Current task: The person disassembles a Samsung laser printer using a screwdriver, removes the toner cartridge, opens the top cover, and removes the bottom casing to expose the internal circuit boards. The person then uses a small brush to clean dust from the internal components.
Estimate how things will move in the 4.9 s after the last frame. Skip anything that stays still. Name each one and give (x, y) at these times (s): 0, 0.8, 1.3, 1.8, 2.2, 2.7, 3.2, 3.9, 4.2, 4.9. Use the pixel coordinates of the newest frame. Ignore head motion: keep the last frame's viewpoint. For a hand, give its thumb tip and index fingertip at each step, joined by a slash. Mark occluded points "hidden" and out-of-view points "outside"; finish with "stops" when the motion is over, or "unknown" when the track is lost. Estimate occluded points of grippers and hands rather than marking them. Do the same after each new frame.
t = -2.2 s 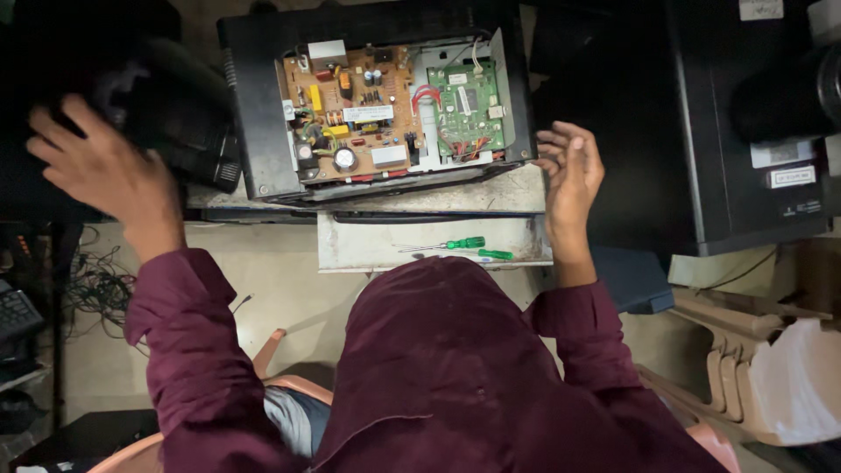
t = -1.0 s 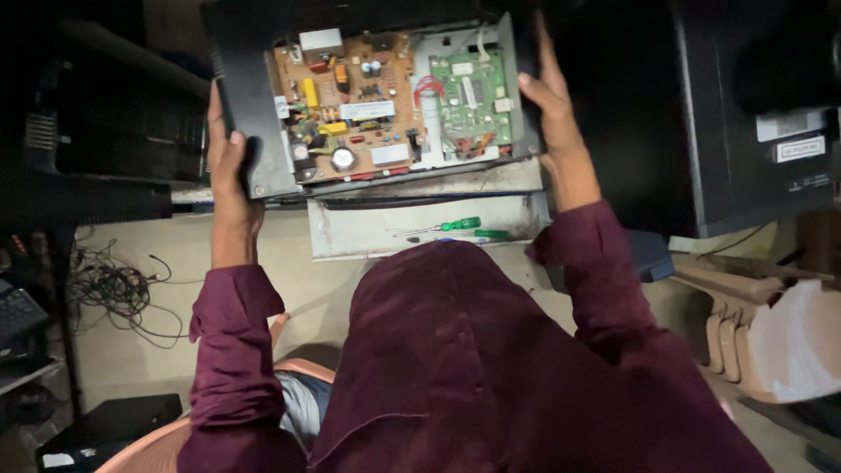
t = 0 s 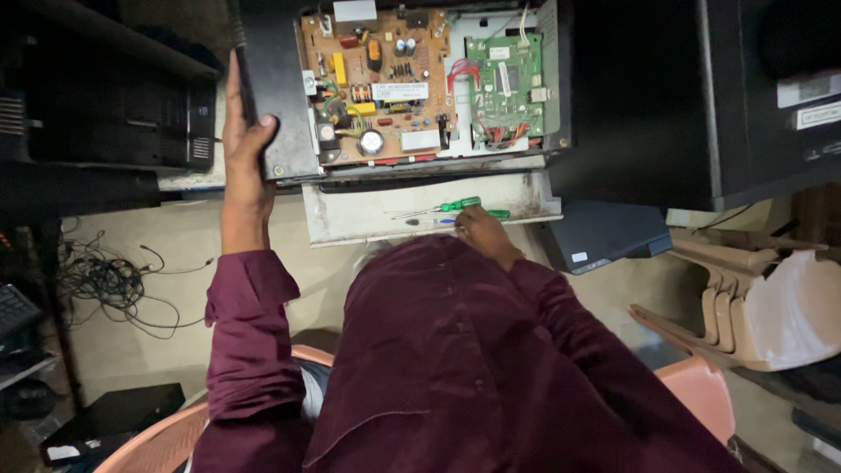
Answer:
white and blue toothbrush: (440, 222) (436, 226) (438, 220) (441, 191) (402, 206) (405, 194) (411, 165) (473, 154) (477, 143) (439, 84)
right hand: (456, 231)/(457, 224) (457, 224)/(451, 217) (461, 228)/(444, 214) (461, 202)/(464, 182) (434, 211)/(433, 181) (443, 194)/(441, 168) (442, 175)/(441, 148) (508, 148)/(511, 145) (504, 150)/(510, 147) (465, 78)/(476, 78)

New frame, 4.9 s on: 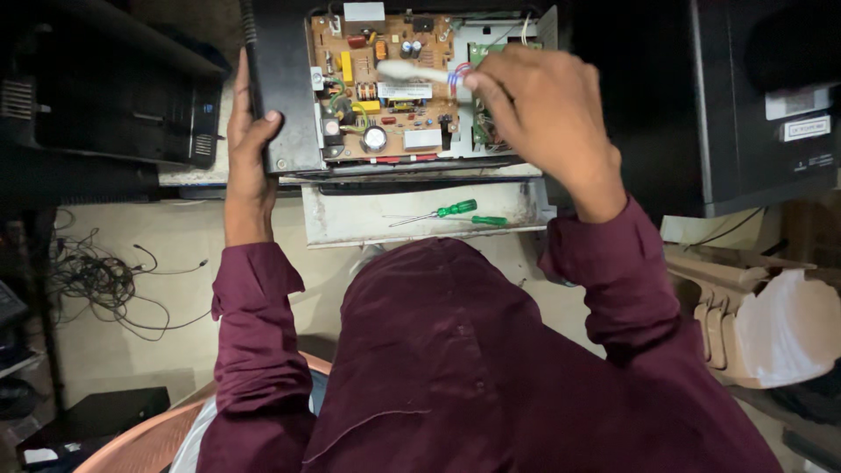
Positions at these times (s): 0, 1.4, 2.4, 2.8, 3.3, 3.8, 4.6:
white and blue toothbrush: (449, 78) (600, 39) (440, 264) (428, 214) (427, 206) stops
left hand: (280, 122)/(250, 51) (301, 97)/(255, 36) (347, 116)/(296, 46) stops
right hand: (470, 79)/(480, 80) (609, 55)/(608, 51) (462, 258)/(459, 247) (446, 215)/(438, 207) (441, 211)/(432, 203) (496, 144)/(494, 149) (492, 43)/(498, 33)

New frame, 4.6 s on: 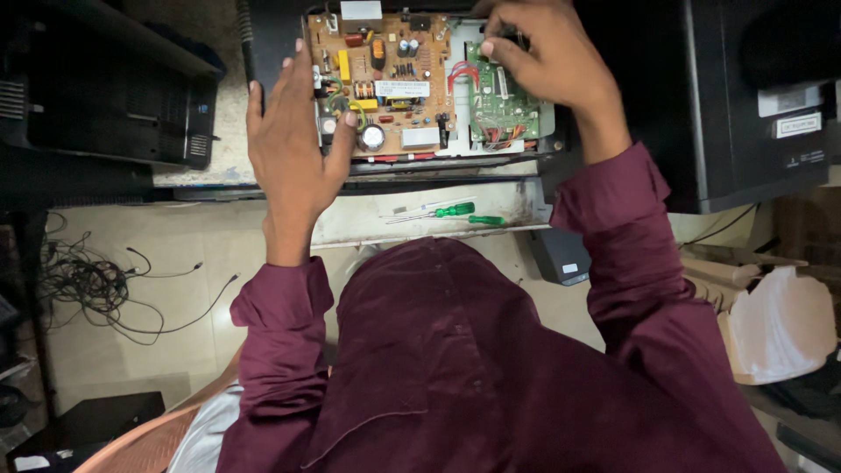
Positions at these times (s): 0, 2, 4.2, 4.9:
right hand: (490, 48)/(496, 38) (535, 27)/(535, 25) unknown

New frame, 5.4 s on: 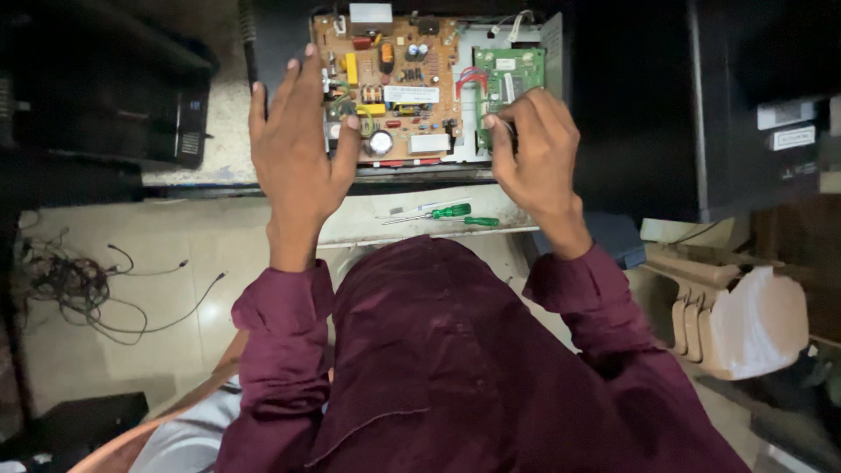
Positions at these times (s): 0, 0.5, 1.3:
right hand: (491, 118)/(507, 121) (479, 107)/(496, 104) (489, 151)/(508, 151)

